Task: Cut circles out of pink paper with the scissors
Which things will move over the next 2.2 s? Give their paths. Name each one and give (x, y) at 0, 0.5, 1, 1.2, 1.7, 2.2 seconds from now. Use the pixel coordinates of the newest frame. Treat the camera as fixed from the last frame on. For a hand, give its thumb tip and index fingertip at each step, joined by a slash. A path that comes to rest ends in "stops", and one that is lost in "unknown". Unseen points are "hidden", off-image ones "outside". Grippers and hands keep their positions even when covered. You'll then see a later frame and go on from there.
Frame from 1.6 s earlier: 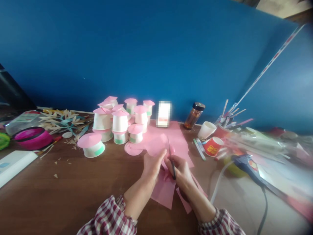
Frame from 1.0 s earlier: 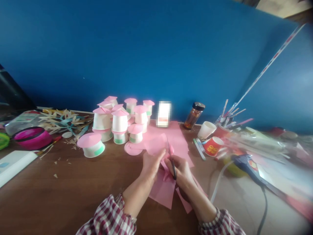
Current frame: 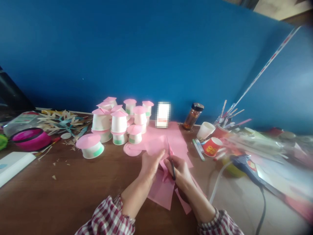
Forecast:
black-handled scissors: (171, 161) (171, 161) (177, 156) (178, 156) (172, 157) (175, 155)
left hand: (166, 149)/(164, 151) (166, 149)/(163, 150) (161, 147)/(158, 147) (162, 147)/(159, 146) (161, 146)/(159, 147) (163, 148)/(163, 150)
right hand: (164, 159)/(166, 167) (162, 161)/(166, 167) (170, 153)/(172, 162) (171, 152)/(173, 164) (166, 158)/(169, 154) (169, 153)/(175, 162)

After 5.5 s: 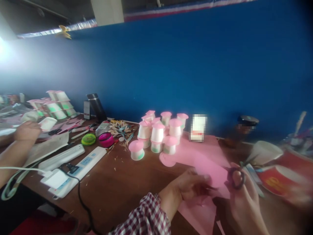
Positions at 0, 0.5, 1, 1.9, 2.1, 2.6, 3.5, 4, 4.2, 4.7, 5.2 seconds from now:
black-handled scissors: (234, 175) (216, 175) (211, 176) stops
rounded pink paper piece: (210, 171) (200, 163) (192, 156) (194, 157) stops
right hand: (233, 170)/(232, 165) (211, 176)/(211, 168) (205, 178)/(206, 172) (204, 178)/(203, 175) (205, 176)/(203, 174) (206, 176)/(202, 176) stops

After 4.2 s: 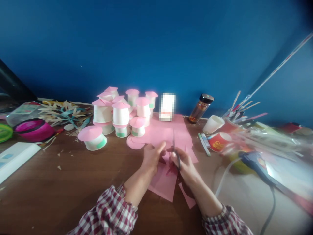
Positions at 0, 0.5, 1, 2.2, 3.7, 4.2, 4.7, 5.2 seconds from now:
right hand: (171, 152)/(168, 151) (170, 152)/(168, 152) (170, 153)/(168, 153) (169, 154)/(168, 155) (169, 154)/(168, 156) stops

